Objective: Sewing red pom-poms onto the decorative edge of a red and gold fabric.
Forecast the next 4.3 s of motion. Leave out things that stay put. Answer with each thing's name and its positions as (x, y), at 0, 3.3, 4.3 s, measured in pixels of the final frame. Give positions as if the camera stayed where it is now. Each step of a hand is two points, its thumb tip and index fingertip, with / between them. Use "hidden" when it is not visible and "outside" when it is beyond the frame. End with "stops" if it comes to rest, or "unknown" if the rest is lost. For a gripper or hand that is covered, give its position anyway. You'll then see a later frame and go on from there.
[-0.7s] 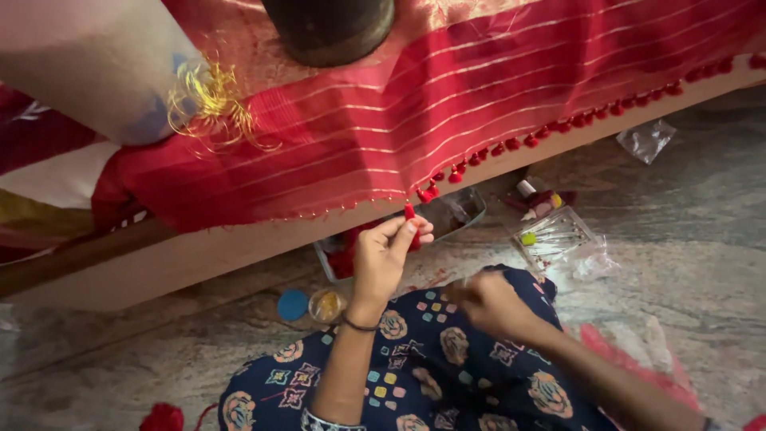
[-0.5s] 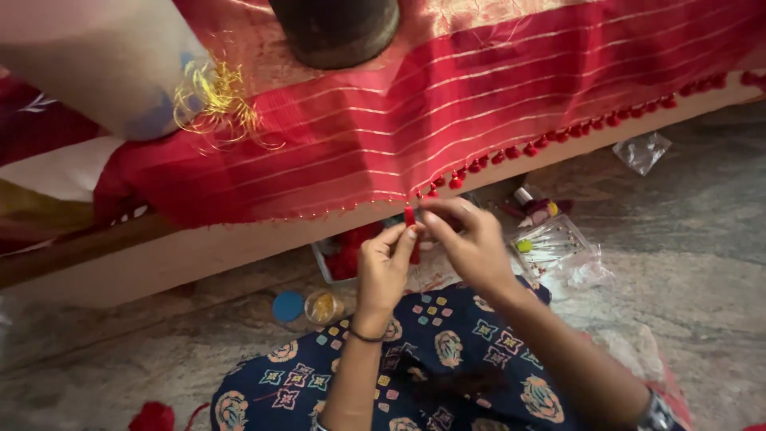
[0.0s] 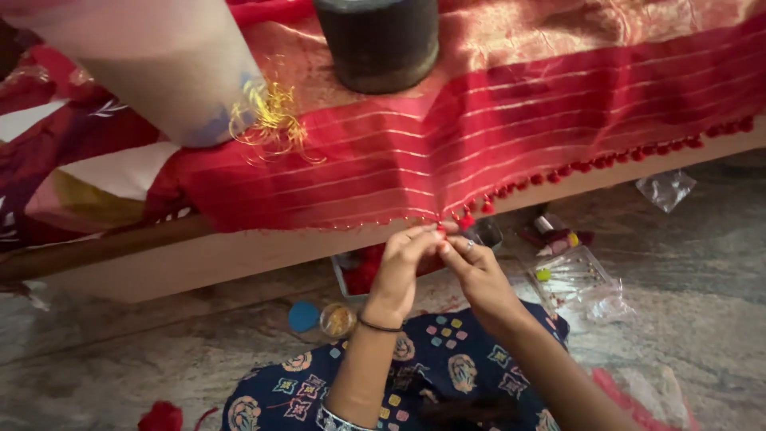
left hand: (431, 236)/(444, 232) (440, 229)/(442, 231) (453, 234)/(465, 229)
right hand: (441, 248)/(427, 250) outside (470, 229)/(469, 224)

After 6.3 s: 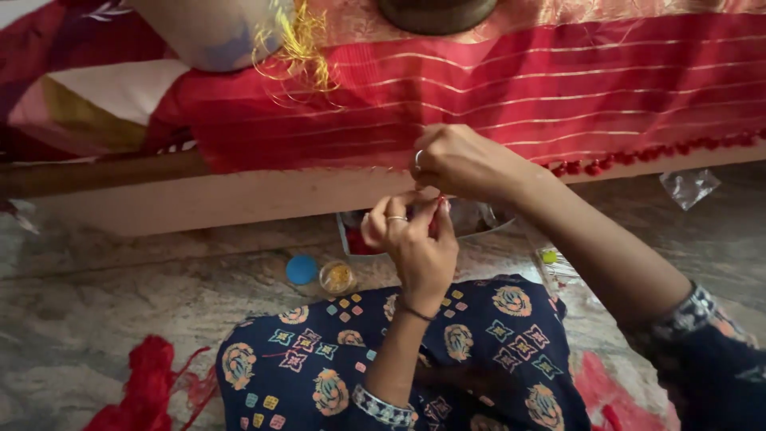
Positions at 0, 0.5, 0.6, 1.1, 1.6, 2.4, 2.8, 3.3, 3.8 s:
red tassel with gold binding: (438, 210) (441, 195) (440, 192) (438, 194) (446, 194) (447, 189) (458, 192) (453, 197) (458, 211)
right hand: (428, 183)/(430, 179) (458, 204)/(450, 191) (476, 208)/(460, 193) (426, 175)/(425, 172) (465, 207)/(461, 195) (471, 181)/(467, 185) (467, 191)/(461, 192) (467, 204)/(463, 205) (464, 196)/(461, 184)

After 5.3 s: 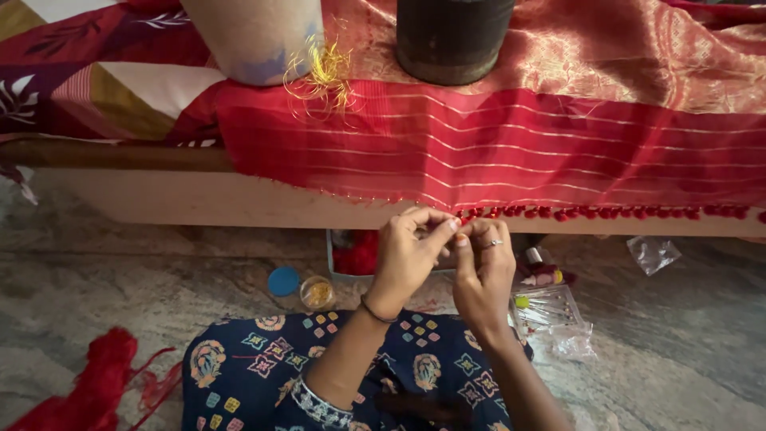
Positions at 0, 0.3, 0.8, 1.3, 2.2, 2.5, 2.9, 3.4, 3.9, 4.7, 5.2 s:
large black-handled scissors: hidden hidden hidden hidden hidden hidden hidden outside (501, 354) (477, 350) (494, 351)
red tassel with gold binding: (460, 224) (462, 234) (467, 224) (458, 231) (481, 248) (479, 247) (455, 227) (445, 252) (433, 252) (429, 237) (434, 212)
left hand: (448, 220)/(449, 223) (455, 225)/(454, 221) (458, 225)/(453, 219) (447, 222)/(450, 224) (468, 228)/(476, 249) (475, 229)/(476, 247) (442, 248)/(443, 219) (449, 243)/(425, 247) (416, 232)/(415, 241) (411, 230)/(413, 244) (418, 205)/(417, 200)
right hand: (465, 232)/(465, 235) (467, 227)/(470, 216) (467, 226)/(467, 215) (456, 239)/(456, 225) (493, 231)/(493, 231) (496, 236)/(495, 236) (473, 408)/(471, 401) outside (518, 413)/(528, 422) (492, 391)/(499, 415) (515, 390)/(514, 412)

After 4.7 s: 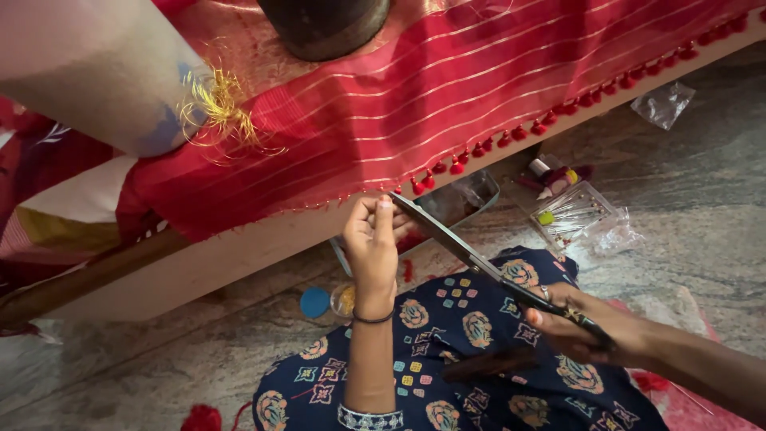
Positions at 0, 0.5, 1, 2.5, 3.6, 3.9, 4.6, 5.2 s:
large black-handled scissors: (503, 280) (521, 273) (550, 224) (533, 209) outside outside outside hidden
red tassel with gold binding: (395, 199) (397, 169) (407, 206) (392, 173) stops
red thread tassel on needle: (650, 383) (650, 383) (650, 383) (650, 383) (650, 383) (650, 383) (657, 291) (521, 273)
red thread tassel on needle: hidden hidden hidden hidden (426, 275) (500, 290) stops
left hand: (382, 198)/(391, 210) (382, 169)/(381, 165) (406, 205)/(420, 205) (409, 209)/(416, 209) (395, 251)/(401, 246) (356, 231)/(359, 222) (447, 232)/(440, 238) (497, 260)/(504, 254)
right hand: (531, 313)/(549, 331) (555, 301)/(564, 321) (569, 272)/(579, 247) (548, 244)/(574, 233) (471, 296)/(473, 297) (564, 321)/(566, 324) (654, 316)/(650, 316) (528, 235)/(524, 232)

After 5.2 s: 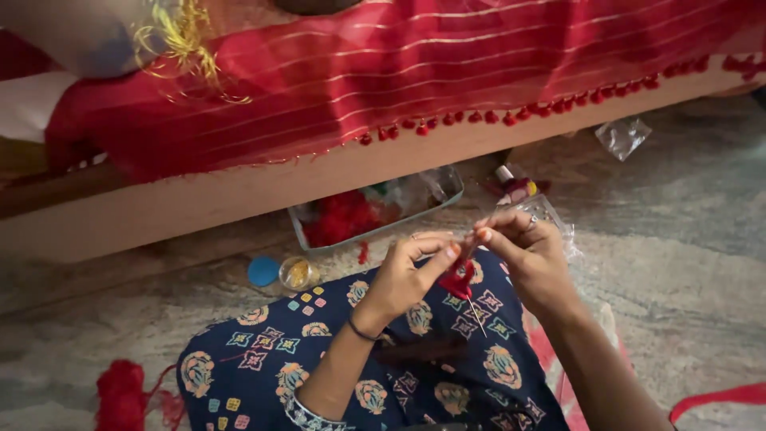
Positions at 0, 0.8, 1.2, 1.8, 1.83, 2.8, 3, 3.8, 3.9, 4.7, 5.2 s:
red thread tassel on needle: (464, 254) (439, 248) (440, 238) (401, 217) (397, 215) (370, 183) (370, 181) (364, 179) (364, 178) (349, 175) (356, 164)
left hand: (452, 253)/(459, 249) (411, 242)/(411, 246) (352, 164)/(341, 155) (342, 175)/(345, 177) (344, 179)/(346, 181) (344, 181)/(350, 179) (343, 181)/(351, 177) (343, 180)/(350, 175) (344, 179)/(350, 175) (352, 179)/(345, 155) (357, 171)/(369, 171)
right hand: (484, 235)/(481, 231) (471, 221)/(471, 220) (455, 220)/(451, 223) (405, 207)/(400, 197) (398, 205)/(394, 195) (371, 180)/(369, 177) (371, 176)/(368, 173) (366, 173)/(362, 170) (364, 171)/(362, 168) (364, 168)/(365, 160) (369, 162)/(361, 152)

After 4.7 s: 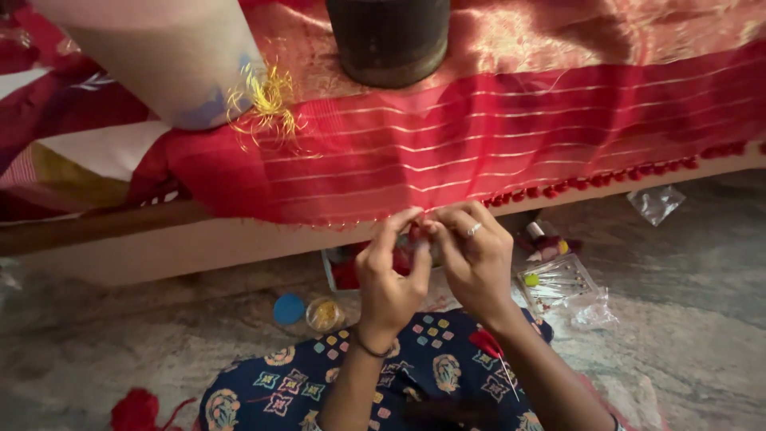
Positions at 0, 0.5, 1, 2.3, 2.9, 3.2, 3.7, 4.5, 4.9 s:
red thread tassel on needle: (420, 231) (427, 220) (445, 224) (455, 223) (455, 223) (455, 223) (455, 223) (427, 208) (428, 228)
red thread tassel on needle: (485, 342) (485, 342) (485, 342) (498, 340) (497, 330) (496, 323) (486, 322) (500, 326) (481, 291)
left hand: (422, 234)/(417, 211) (422, 224)/(432, 224) (416, 232)/(432, 214) (494, 306)/(498, 295) (509, 338)/(510, 336) (488, 318)/(488, 320) (475, 312)/(478, 310) (418, 207)/(408, 196) (410, 225)/(408, 221)
right hand: (431, 223)/(431, 216) (442, 220)/(436, 211) (463, 194)/(463, 194) (521, 357)/(516, 348) (531, 317)/(529, 313) (532, 315)/(530, 311) (524, 317)/(524, 313) (526, 316)/(525, 310) (500, 280)/(496, 276)

